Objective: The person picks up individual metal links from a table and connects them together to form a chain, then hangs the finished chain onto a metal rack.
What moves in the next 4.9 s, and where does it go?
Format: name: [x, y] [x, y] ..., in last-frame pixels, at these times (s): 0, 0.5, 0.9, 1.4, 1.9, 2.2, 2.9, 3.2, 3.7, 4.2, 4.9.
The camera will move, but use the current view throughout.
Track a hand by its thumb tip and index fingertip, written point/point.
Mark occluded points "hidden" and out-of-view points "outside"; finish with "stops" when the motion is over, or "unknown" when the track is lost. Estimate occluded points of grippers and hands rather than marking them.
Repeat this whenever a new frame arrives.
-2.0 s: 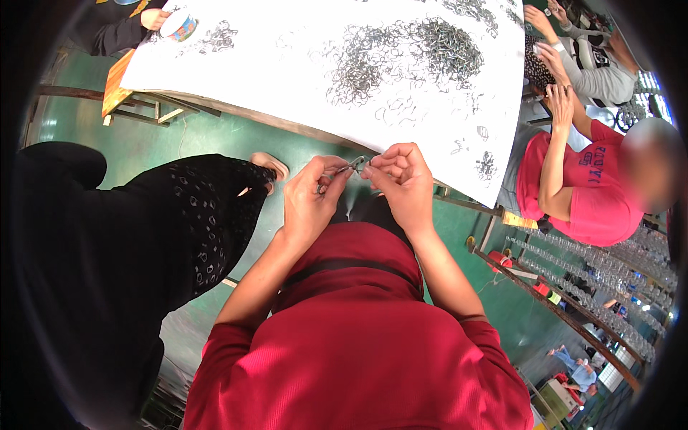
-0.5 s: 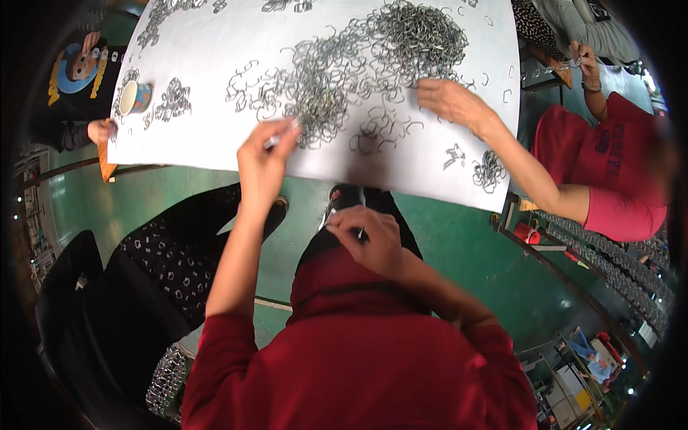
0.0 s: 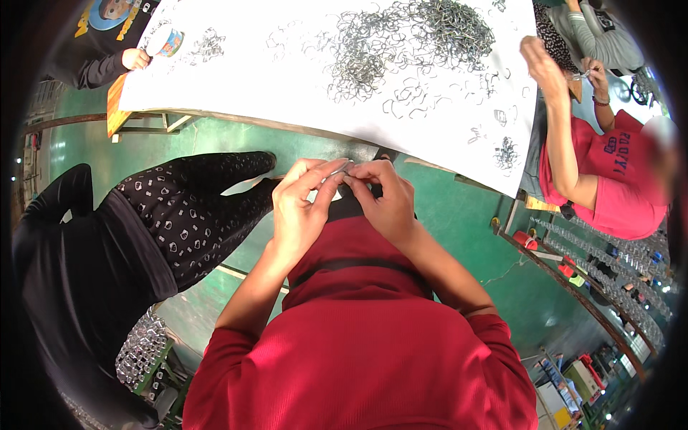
metal link chain: [344, 177] [343, 167] [332, 157] [359, 158] [365, 135] [366, 129] [381, 121] [373, 119] [357, 157] [358, 171] [351, 155]
flat silver link: [338, 171] [339, 162] [326, 157] [349, 140] [356, 128] [359, 123] hidden hidden hidden hidden hidden
curved wire hook: hidden hidden [369, 103] [361, 129] [371, 121] [373, 119] hidden hidden hidden hidden hidden
flat silver link: hidden hidden hidden hidden hidden hidden hidden outside [355, 114] [348, 171] [344, 162]
left hand: [337, 176]/[342, 161] [332, 175]/[335, 159] [321, 167]/[322, 153] [345, 147]/[342, 138] [353, 135]/[347, 126] [358, 138]/[354, 126] outside outside [355, 122]/[355, 105] [344, 181]/[349, 163] [343, 171]/[347, 155]
right hand: [351, 180]/[360, 173] [387, 106]/[382, 103] [376, 105]/[377, 96] [367, 133]/[386, 123] [379, 128]/[398, 127] [380, 128]/[401, 128] [388, 159]/[411, 154] [376, 160]/[397, 158] [362, 181]/[389, 189] [360, 182]/[382, 190] [407, 76]/[409, 73]

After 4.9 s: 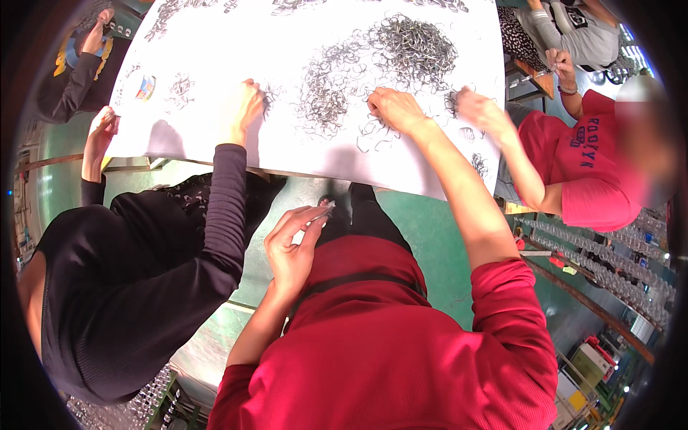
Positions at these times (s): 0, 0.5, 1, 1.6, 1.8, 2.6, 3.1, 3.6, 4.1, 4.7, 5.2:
metal link chain: [326, 206] [319, 194] [333, 203] [360, 186] [355, 187] [333, 191] [330, 193] [322, 188] [319, 199] [341, 226] [343, 221]
flat silver link: hidden hidden hidden hidden hidden [336, 114] [327, 180] [327, 197] [338, 209] [346, 231] [351, 227]
left hand: [320, 222]/[322, 208] [313, 215]/[308, 206] [289, 154]/[298, 149] [300, 18]/[292, 14] [288, 12]/[288, 11] [328, 121]/[328, 110] [324, 187]/[325, 179] [328, 205]/[325, 196] [339, 218]/[334, 211] [345, 240]/[342, 231] [349, 236]/[346, 228]
right hand: [374, 111]/[376, 107] [345, 200]/[353, 182] [353, 215]/[372, 209] [340, 222]/[345, 211] [341, 207]/[345, 205] [346, 200]/[362, 198] [345, 192]/[356, 186] [349, 158]/[347, 141] [330, 90]/[323, 91] [330, 130]/[318, 122] [318, 124]/[308, 124]

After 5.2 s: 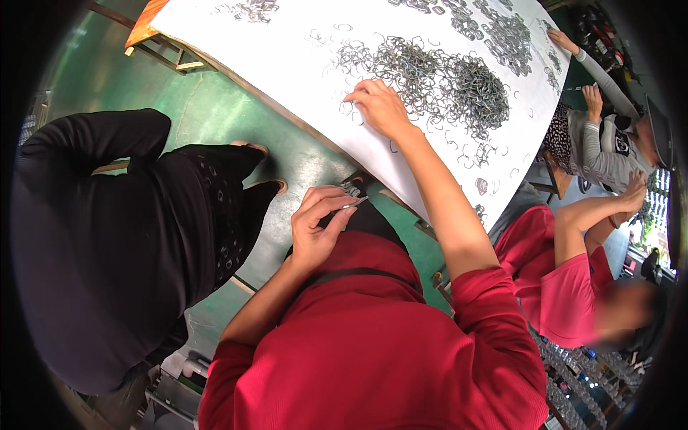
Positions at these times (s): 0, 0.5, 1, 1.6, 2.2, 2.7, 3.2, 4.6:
metal link chain: [351, 192] [347, 185] [348, 191] [350, 191] [382, 175] [382, 183] [351, 202] [350, 200]
flat silver link: [356, 202] [351, 199] [345, 190] [345, 187] hidden hidden hidden hidden
curved wire hook: hidden hidden [375, 114] [360, 184] hidden hidden hidden hidden
left hand: [349, 210]/[352, 201] [345, 207]/[348, 197] [341, 198]/[344, 188] [329, 185]/[332, 180] [401, 11]/[402, 4] [400, 0]/outside [366, 116]/[359, 110] [341, 201]/[349, 190]
right hand: [365, 102]/[356, 97] [362, 86]/[363, 85] [374, 113]/[380, 105] [365, 193]/[378, 190] [383, 214]/[392, 202] [379, 215]/[382, 208] [353, 219]/[360, 220] [358, 201]/[370, 193]

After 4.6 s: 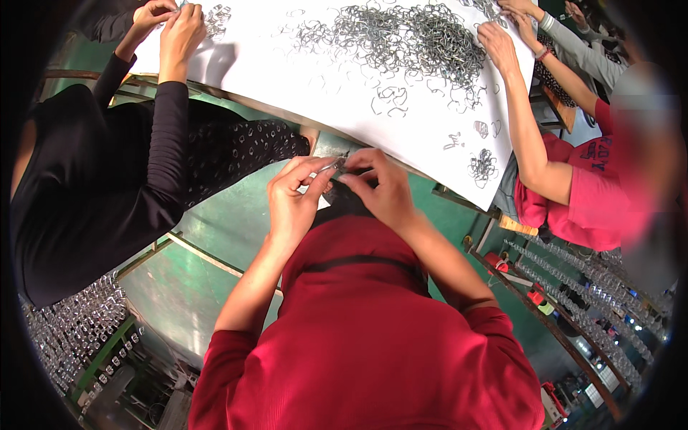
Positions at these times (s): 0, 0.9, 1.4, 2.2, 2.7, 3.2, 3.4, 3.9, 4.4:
metal link chain: [339, 169] [339, 154] [354, 146] [364, 140] [329, 162] [315, 154] [315, 157] [311, 148] [341, 150]
flat silver link: [329, 167] [332, 153] hidden hidden hidden hidden hidden hidden hidden
flat silver link: hidden hidden hidden outside [320, 159] [307, 166] [309, 165] [309, 162] [332, 139]
curved wire hook: hidden hidden hidden hidden hidden hidden hidden [332, 91] [339, 133]
left hand: [329, 172]/[335, 159] [330, 161]/[326, 152] [323, 67]/[327, 62] outside [319, 164]/[320, 146] [308, 172]/[308, 156] [310, 172]/[311, 157] [309, 169]/[309, 153] [324, 152]/[326, 131]
right hand: [349, 168]/[358, 157] [362, 147]/[367, 134] [370, 160]/[386, 159] [371, 179]/[373, 170] [342, 164]/[351, 160] [333, 153]/[338, 143] [335, 77]/[338, 76] [339, 93]/[343, 90] [347, 139]/[357, 129]

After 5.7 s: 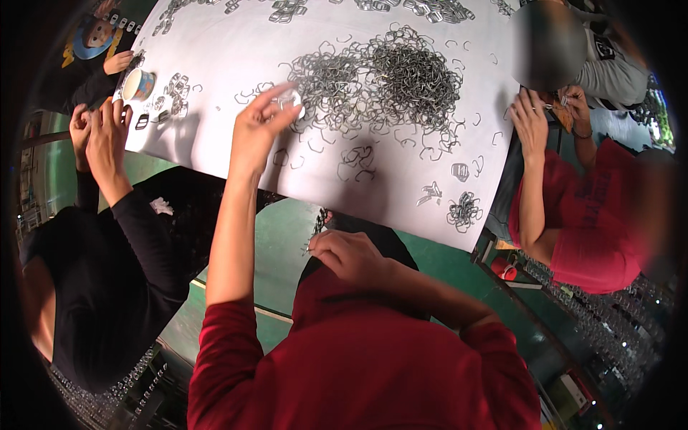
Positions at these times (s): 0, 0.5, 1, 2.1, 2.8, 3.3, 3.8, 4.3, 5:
metal link chain: [318, 228] [267, 236] [280, 233] [327, 236] [320, 243] [316, 235] [302, 227] [309, 234] [299, 242]
flat silver link: [290, 103] [255, 231] hidden [310, 250] [312, 245] [313, 244] [307, 237] [307, 241] [298, 245]
left hand: [301, 107]/[291, 85] [264, 231]/[259, 216] [286, 238]/[285, 224] [313, 252]/[311, 244] [313, 250]/[313, 239] [314, 252]/[313, 240] [307, 245]/[305, 233] [308, 248]/[306, 236] [298, 250]/[293, 244]
right hand: [318, 253]/[321, 250] [282, 242]/[288, 238] [297, 246]/[303, 242] [392, 138]/[397, 137] [371, 195]/[373, 186] [348, 128]/[336, 120] [365, 124]/[351, 115] [322, 144]/[319, 141] [320, 220]/[321, 216]

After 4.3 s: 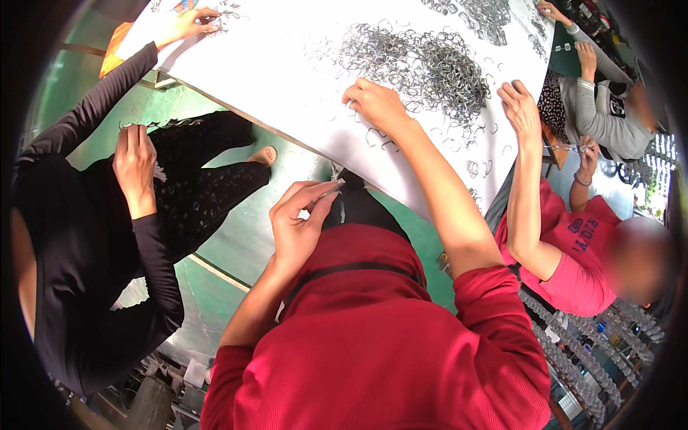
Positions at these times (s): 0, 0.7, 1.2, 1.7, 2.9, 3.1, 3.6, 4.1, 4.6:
metal link chain: [338, 181] [324, 187] [332, 185] [360, 176] [334, 197] [335, 200] [337, 187] [330, 184] [329, 177]
flat silver link: hidden hidden hidden hidden [331, 184] [332, 190] [327, 201] [324, 199] [322, 191]
left hand: [330, 197]/[335, 182] [319, 197]/[317, 187] [306, 163]/[314, 158] outside [325, 191]/[331, 177] [326, 197]/[332, 183] [320, 207]/[325, 192] [321, 205]/[326, 190] [319, 199]/[323, 184]
right hand: [355, 107]/[352, 104] [353, 169]/[353, 167] [357, 192]/[354, 188] [365, 208]/[366, 193] [342, 199]/[345, 194] [340, 202]/[346, 198] [402, 136]/[401, 129] [388, 104]/[384, 97] [413, 83]/[405, 69]

